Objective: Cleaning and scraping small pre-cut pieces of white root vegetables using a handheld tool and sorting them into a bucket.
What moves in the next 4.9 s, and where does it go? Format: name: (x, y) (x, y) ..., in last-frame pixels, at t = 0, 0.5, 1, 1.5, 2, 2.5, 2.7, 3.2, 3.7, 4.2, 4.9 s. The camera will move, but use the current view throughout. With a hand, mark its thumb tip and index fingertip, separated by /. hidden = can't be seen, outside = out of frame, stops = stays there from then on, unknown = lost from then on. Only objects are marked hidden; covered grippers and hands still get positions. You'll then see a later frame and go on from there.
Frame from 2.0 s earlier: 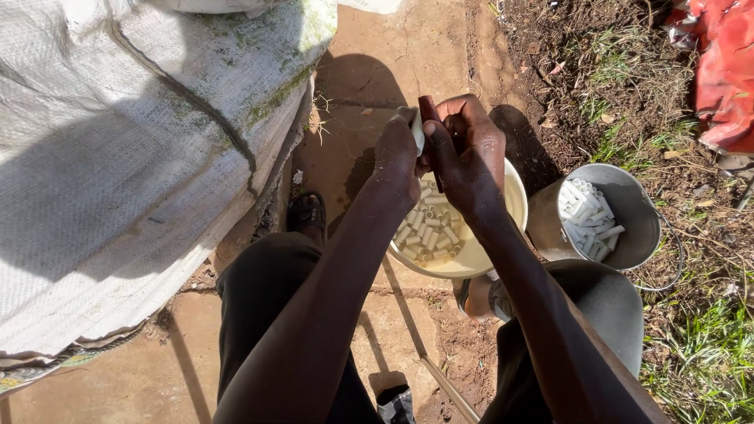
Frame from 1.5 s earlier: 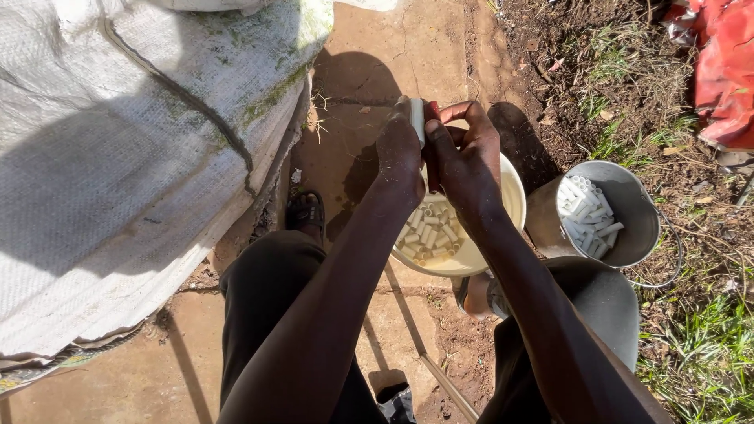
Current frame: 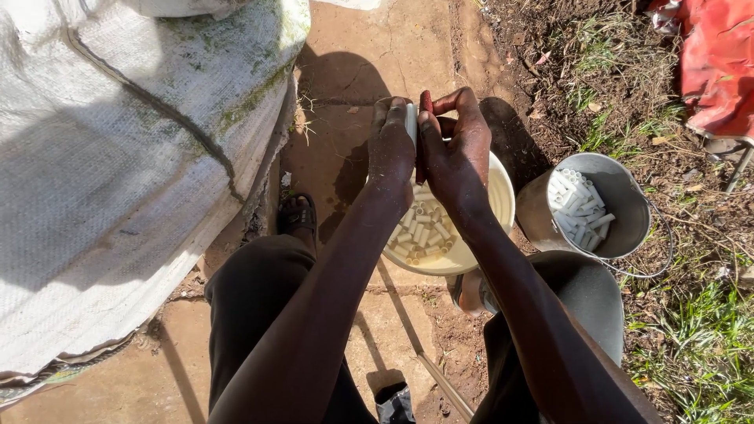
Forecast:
short white cylindrical piece: (411, 126) (415, 131) (406, 123) (406, 126) (407, 141) (408, 142) (406, 139) (401, 132) (387, 130) (394, 136) (391, 135)
flat dark red scraping tool: (423, 135) (426, 128) (453, 129) (436, 115) (420, 106) (415, 113) (405, 128) (460, 91) (418, 110) (416, 124) (419, 119)
left hand: (395, 100)/(408, 103) (398, 106)/(413, 110) (393, 95)/(411, 97) (393, 98)/(421, 115) (401, 112)/(412, 124) (394, 108)/(407, 123) (386, 102)/(395, 117) (383, 104)/(407, 117) (373, 103)/(393, 117) (372, 90)/(404, 122) (360, 89)/(402, 123)
right hand: (424, 113)/(428, 110) (427, 107)/(429, 106) (454, 99)/(455, 101) (436, 101)/(439, 91) (420, 107)/(418, 100) (419, 113)/(417, 109) (402, 126)/(399, 115) (445, 92)/(451, 86) (429, 112)/(428, 106) (409, 117)/(403, 100) (411, 126)/(408, 114)

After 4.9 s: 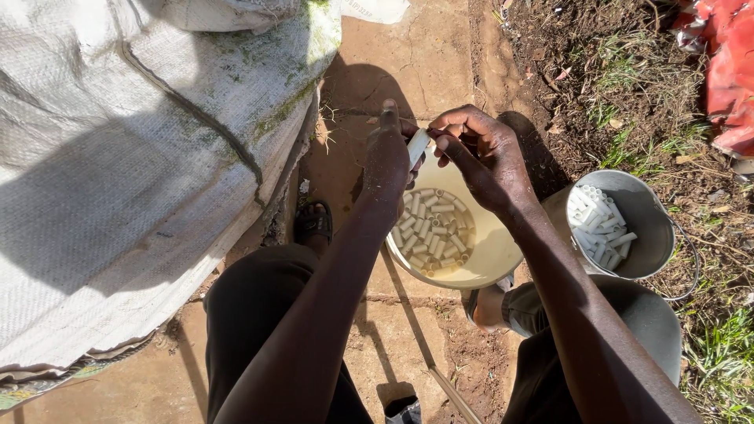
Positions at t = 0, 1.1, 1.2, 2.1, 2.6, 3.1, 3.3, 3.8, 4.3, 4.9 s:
flat dark red scraping tool: (445, 133) (445, 140) (446, 138) (445, 140) (442, 151) (434, 146) (436, 147) (435, 148) (428, 151) (426, 155)
left hand: (388, 103)/(427, 137) (390, 106)/(420, 136) (390, 103)/(419, 134) (388, 104)/(414, 142) (390, 99)/(419, 128) (376, 103)/(420, 129) (378, 101)/(420, 131) (379, 103)/(423, 137) (372, 105)/(424, 142) (372, 103)/(425, 144)
right hand: (437, 140)/(434, 129) (434, 145)/(432, 140) (434, 143)/(432, 138) (433, 144)/(430, 141) (428, 154)/(427, 148) (420, 145)/(420, 140) (421, 146)/(418, 139) (413, 146)/(412, 144) (415, 150)/(413, 149) (413, 154)/(409, 152)

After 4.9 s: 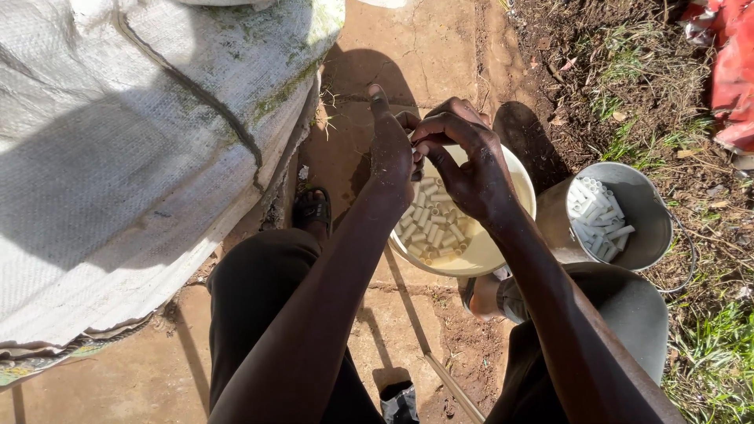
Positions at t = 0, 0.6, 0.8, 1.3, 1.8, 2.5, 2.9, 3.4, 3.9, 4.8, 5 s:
short white cylindrical piece: (416, 131) (421, 121) (420, 121) (404, 106) (425, 110) (404, 124) (399, 128) (401, 119) (451, 153) (414, 132) (458, 133)
flat dark red scraping tool: (425, 144) (469, 145) (465, 148) (443, 129) (443, 171) (426, 161) (419, 144) (476, 164) (471, 128) (406, 89) (400, 98)
left hand: (371, 90)/(424, 133) (420, 97)/(422, 113) (415, 93)/(412, 115) (396, 84)/(398, 101) (414, 83)/(429, 84) (391, 73)/(404, 91) (380, 84)/(394, 94) (364, 76)/(398, 86) (475, 103)/(484, 102) (394, 78)/(388, 64) (392, 78)/(388, 71)
right hand: (412, 142)/(409, 140) (464, 114)/(464, 106) (456, 114)/(451, 108) (432, 134)/(444, 117) (428, 134)/(441, 132) (422, 152)/(424, 170) (421, 142)/(426, 156) (463, 136)/(455, 164) (479, 110)/(485, 114) (425, 130)/(429, 135) (467, 121)/(461, 127)

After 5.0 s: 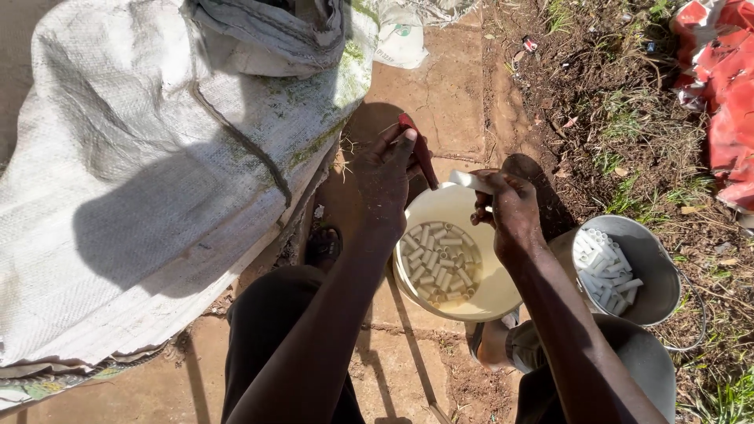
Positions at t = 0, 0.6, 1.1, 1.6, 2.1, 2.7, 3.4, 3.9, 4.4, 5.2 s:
short white cylindrical piece: (471, 181) (495, 202) (490, 218) (492, 217) (499, 213) (513, 204) (490, 174) (458, 163) (469, 162) (475, 165)
flat dark red scraping tool: (419, 150) (459, 185) (443, 202) (454, 193) (456, 183) (485, 162) (444, 166) (432, 151) (444, 154) (445, 157)
left hand: (414, 133)/(410, 126) (471, 166)/(459, 165) (463, 193)/(460, 188) (456, 192)/(451, 172) (450, 181)/(448, 158) (483, 158)/(491, 163) (434, 160)/(444, 164) (427, 149)/(445, 147) (440, 152)/(455, 147) (446, 156)/(454, 148)
right hand: (480, 172)/(474, 176) (482, 147)/(470, 161) (454, 173)/(463, 177) (456, 163)/(461, 169) (470, 165)/(474, 184) (501, 142)/(501, 149) (502, 166)/(507, 140) (447, 165)/(452, 161) (461, 161)/(468, 152) (465, 161)/(462, 152)

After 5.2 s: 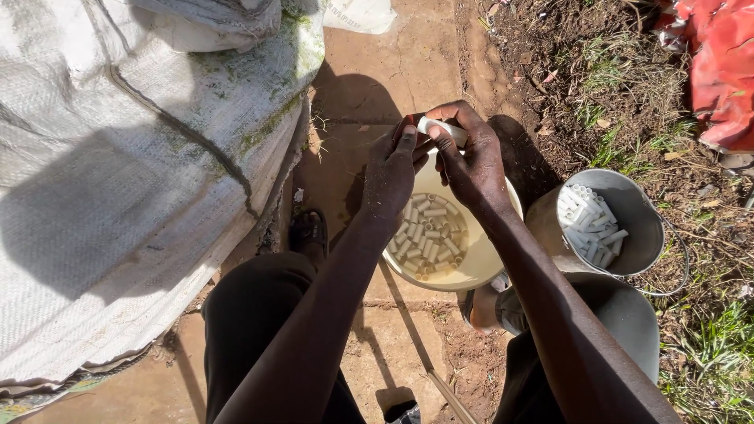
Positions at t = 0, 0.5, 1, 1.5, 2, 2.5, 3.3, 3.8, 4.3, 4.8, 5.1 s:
short white cylindrical piece: (443, 131) (435, 134) (443, 130) (449, 131) (441, 136) (436, 145) (435, 138) (442, 141) (466, 130) (444, 197) (452, 241)
flat dark red scraping tool: (413, 126) (412, 125) (416, 126) (419, 122) (418, 122) (419, 123) (418, 122) (424, 123) (421, 128) (404, 138) (434, 165)
left hand: (413, 125)/(423, 114) (407, 128)/(424, 124) (408, 120)/(426, 119) (415, 120)/(428, 114) (411, 123)/(426, 123) (406, 125)/(424, 127) (412, 118)/(423, 114) (416, 125)/(430, 119) (404, 122)/(415, 121) (399, 131)/(406, 123) (425, 168)/(448, 155)
right hand: (431, 128)/(428, 118) (425, 140)/(425, 126) (432, 131)/(432, 118) (434, 127)/(438, 118) (419, 139)/(422, 130) (413, 152)/(416, 142) (432, 126)/(433, 133) (432, 129)/(434, 139) (477, 110)/(467, 130) (446, 200)/(439, 195) (454, 242)/(453, 235)

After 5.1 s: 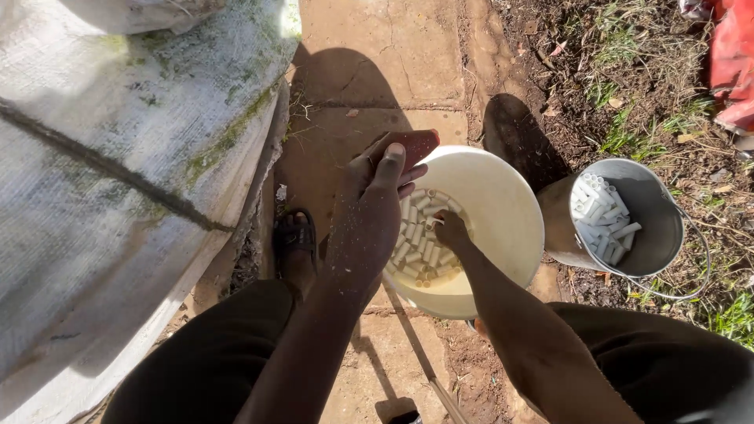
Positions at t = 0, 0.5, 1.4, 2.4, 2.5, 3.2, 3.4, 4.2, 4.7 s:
short white cylindrical piece: (432, 221) (432, 209) (431, 157) (503, 124) (564, 132) hidden hidden hidden hidden
flat dark red scraping tool: (406, 148) (431, 165) (410, 161) (400, 165) (398, 166) (411, 167) (408, 163) (411, 162) (388, 154)
left hand: (397, 152)/(422, 137) (415, 171)/(451, 147) (399, 142)/(419, 159) (401, 153)/(406, 158) (398, 154)/(401, 159) (405, 163)/(419, 163) (409, 153)/(413, 157) (402, 167)/(426, 161) (386, 153)/(414, 147)
right hand: (434, 223)/(434, 216) (436, 256)/(440, 248) (430, 137)/(419, 144) (495, 132)/(496, 111) (560, 122)/(563, 113) (626, 115)/(616, 106) (477, 196)/(461, 188) (374, 232)/(389, 216) (389, 251)/(391, 229)

